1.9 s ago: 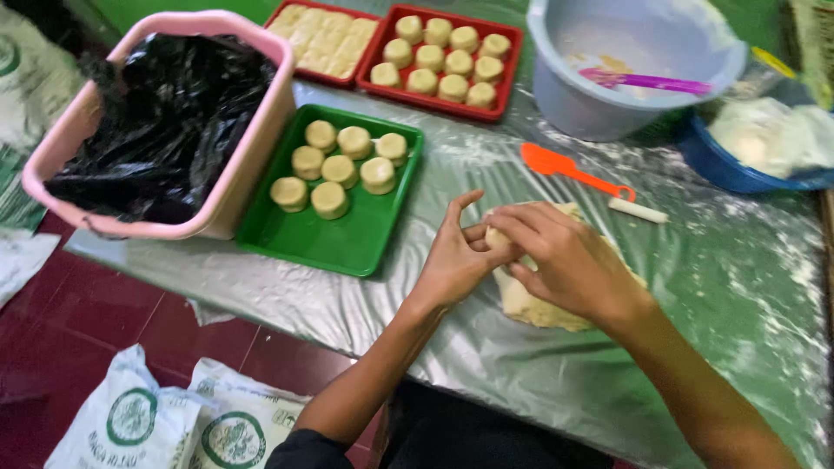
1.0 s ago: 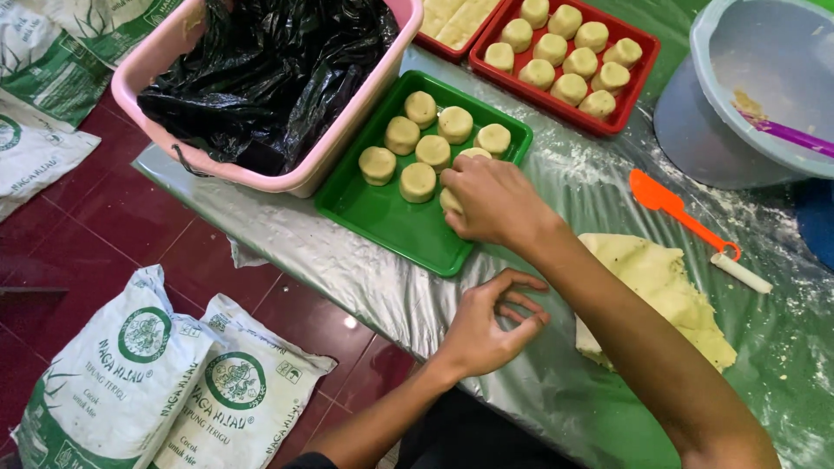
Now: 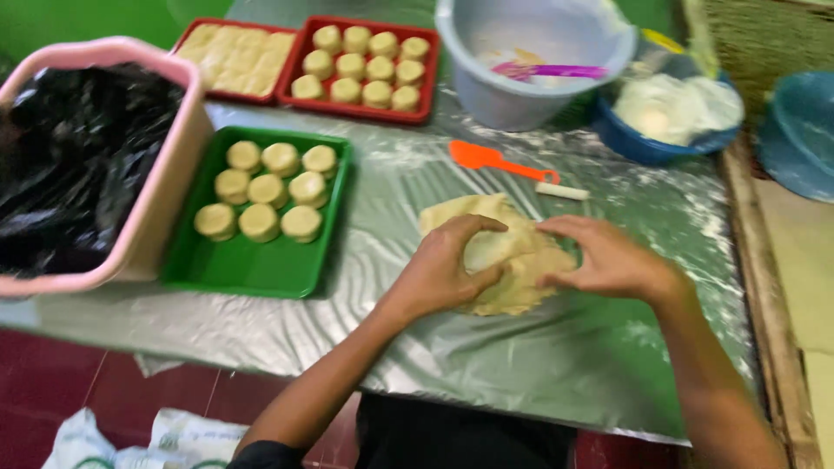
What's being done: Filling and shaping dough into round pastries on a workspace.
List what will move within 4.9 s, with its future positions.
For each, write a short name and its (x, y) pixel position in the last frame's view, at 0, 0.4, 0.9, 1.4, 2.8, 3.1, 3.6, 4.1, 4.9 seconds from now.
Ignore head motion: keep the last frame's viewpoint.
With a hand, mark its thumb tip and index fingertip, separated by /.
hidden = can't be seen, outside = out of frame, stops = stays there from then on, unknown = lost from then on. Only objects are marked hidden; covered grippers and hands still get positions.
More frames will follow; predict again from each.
small piece of dough: hidden hidden (565, 269) (570, 266) (505, 203) (500, 204) (535, 233) (597, 227) (509, 226)
left hand: (501, 271)/(505, 231) (551, 317)/(560, 215) (540, 299)/(545, 241) (541, 294)/(544, 243) (540, 183)/(534, 186) (542, 187)/(517, 211) (495, 174)/(563, 208) (491, 171)/(546, 180) (529, 186)/(536, 222)
right hand: (542, 282)/(539, 233) (562, 300)/(561, 245) (565, 278)/(560, 258) (581, 273)/(570, 270) (564, 228)/(558, 216) (583, 247)/(581, 231) (516, 235)/(534, 188) (588, 187)/(562, 230) (601, 183)/(559, 163)

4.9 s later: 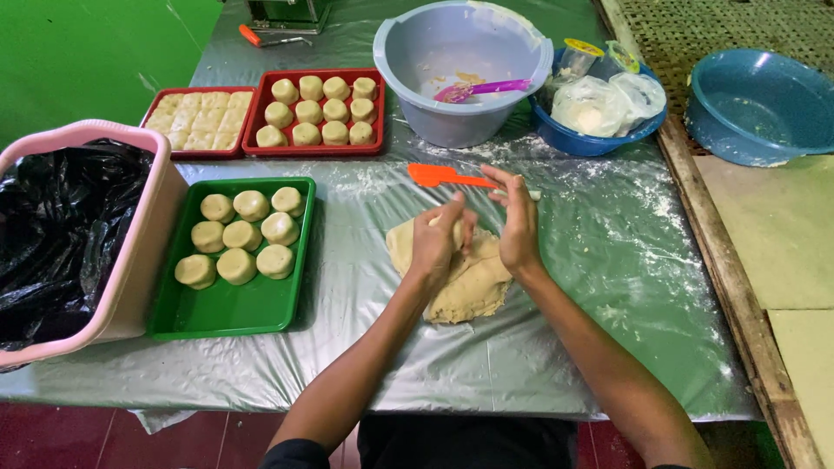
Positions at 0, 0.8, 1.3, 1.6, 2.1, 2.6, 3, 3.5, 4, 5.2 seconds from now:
small piece of dough: (450, 231) (475, 221) (525, 218) (480, 226) (446, 231) (434, 236) (451, 221) (449, 223) (440, 231) (428, 217)
left hand: (460, 191)/(473, 223) (438, 191)/(484, 202) (431, 186)/(480, 182) (464, 212)/(469, 181) (464, 195)/(471, 214) (418, 184)/(443, 234) (422, 184)/(451, 196) (484, 220)/(469, 204) (458, 207)/(459, 228) (448, 203)/(436, 185)
right hand: (518, 178)/(483, 166) (462, 248)/(462, 190) (521, 177)/(503, 230) (507, 178)/(469, 214) (486, 197)/(468, 166) (483, 207)/(462, 196) (456, 215)/(447, 193) (466, 214)/(470, 195) (488, 203)/(484, 193) (462, 208)/(457, 191)

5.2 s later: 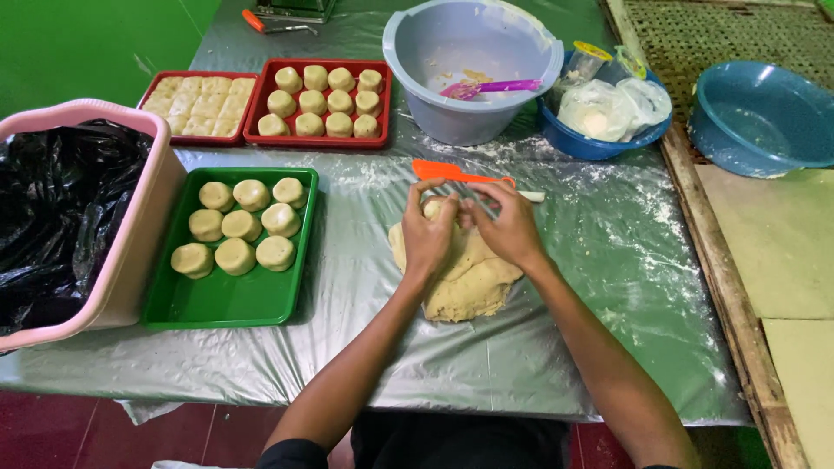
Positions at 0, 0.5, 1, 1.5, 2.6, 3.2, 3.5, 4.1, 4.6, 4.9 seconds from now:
small piece of dough: (437, 212) (442, 218) (446, 220) (444, 219) (453, 218) (473, 203) (469, 207) (493, 220) (511, 230) (480, 238)
left hand: (457, 199)/(446, 181) (466, 196)/(462, 221) (467, 202)/(464, 227) (464, 194)/(460, 219) (433, 189)/(452, 175) (476, 207)/(476, 202) (484, 202)/(475, 204) (496, 216)/(496, 229) (460, 197)/(477, 193) (501, 226)/(484, 190)
right hand: (471, 204)/(466, 187) (469, 217)/(463, 203) (463, 221)/(459, 213) (467, 213)/(466, 202) (448, 233)/(454, 204) (480, 212)/(492, 189) (497, 199)/(499, 191) (490, 210)/(479, 185) (537, 182)/(512, 231) (505, 219)/(483, 208)

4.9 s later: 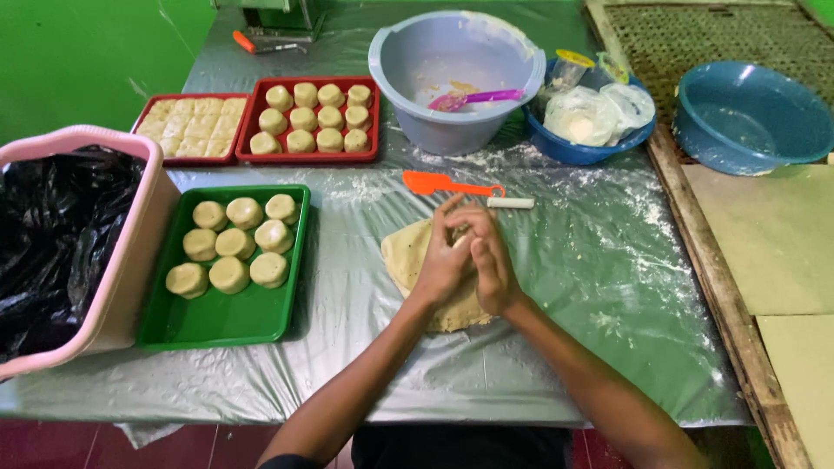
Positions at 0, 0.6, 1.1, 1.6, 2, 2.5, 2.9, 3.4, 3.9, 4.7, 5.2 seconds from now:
small piece of dough: (465, 242) (445, 240) (495, 245) (479, 252) (447, 235) (446, 241) (489, 244) (477, 247) (452, 244) (485, 246) (464, 251)
left hand: (486, 230)/(469, 195) (439, 200)/(453, 245) (418, 201)/(481, 225) (459, 212)/(463, 190) (465, 217)/(462, 208) (465, 213)/(462, 248) (455, 228)/(459, 199) (477, 223)/(465, 191) (457, 198)/(472, 238) (441, 200)/(485, 211) (470, 214)/(470, 193)
right hand: (488, 223)/(467, 213) (455, 260)/(453, 221) (476, 221)/(471, 223) (500, 207)/(478, 256) (470, 226)/(468, 183) (462, 247)/(450, 208) (470, 231)/(464, 223) (497, 212)/(467, 239) (504, 229)/(486, 189) (476, 223)/(470, 231) (477, 227)/(457, 244)

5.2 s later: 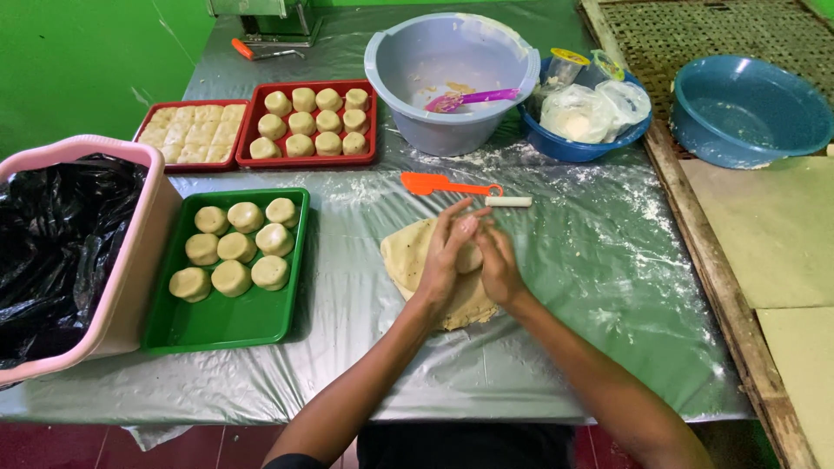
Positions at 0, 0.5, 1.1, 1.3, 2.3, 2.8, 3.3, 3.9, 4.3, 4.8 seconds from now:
small piece of dough: (468, 254) (455, 254) (447, 240) (455, 235) (475, 239) (491, 245) (470, 236) (481, 243) (478, 249) (478, 240)
left hand: (474, 217)/(474, 197) (458, 212)/(477, 242) (436, 192)/(455, 222) (473, 230)/(470, 220) (482, 243)/(476, 238) (490, 254)/(475, 258) (476, 231)/(473, 229) (485, 247)/(477, 246) (492, 256)/(485, 246) (488, 238)/(483, 240)
right hand: (481, 230)/(462, 247) (491, 219)/(476, 197) (440, 267)/(435, 218) (445, 253)/(444, 206) (459, 249)/(458, 206) (467, 235)/(468, 239) (450, 254)/(451, 211) (461, 240)/(467, 236) (448, 254)/(454, 210) (455, 242)/(465, 230)

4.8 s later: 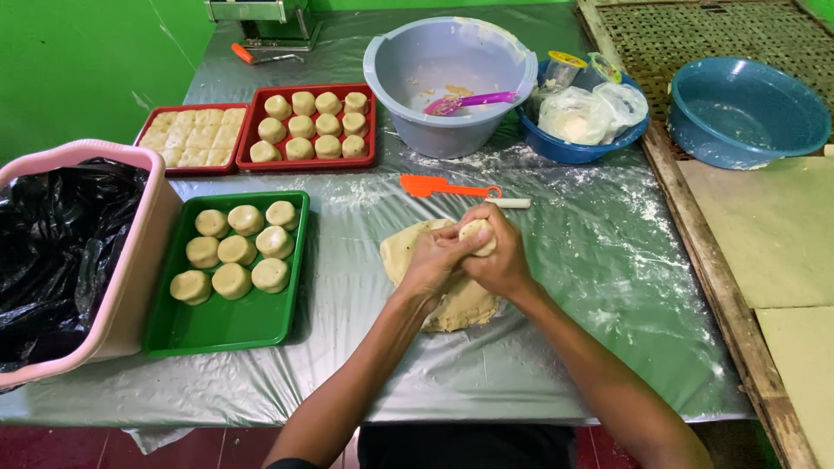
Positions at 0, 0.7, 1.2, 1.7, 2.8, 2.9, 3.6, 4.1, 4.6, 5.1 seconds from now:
left hand: (487, 234)/(482, 236) (479, 239)/(476, 241) (483, 253)/(464, 263) (476, 232)/(471, 230) (480, 233)/(476, 234) (479, 232)/(471, 231) (485, 254)/(478, 237) (476, 231)/(474, 230) (488, 246)/(478, 237) (476, 233)/(473, 233)
right hand: (454, 239)/(464, 227) (455, 243)/(457, 236) (447, 237)/(455, 230) (449, 251)/(448, 212) (449, 253)/(449, 230) (449, 254)/(445, 219) (446, 246)/(454, 208) (451, 246)/(458, 228) (450, 241)/(459, 232) (450, 254)/(448, 240)

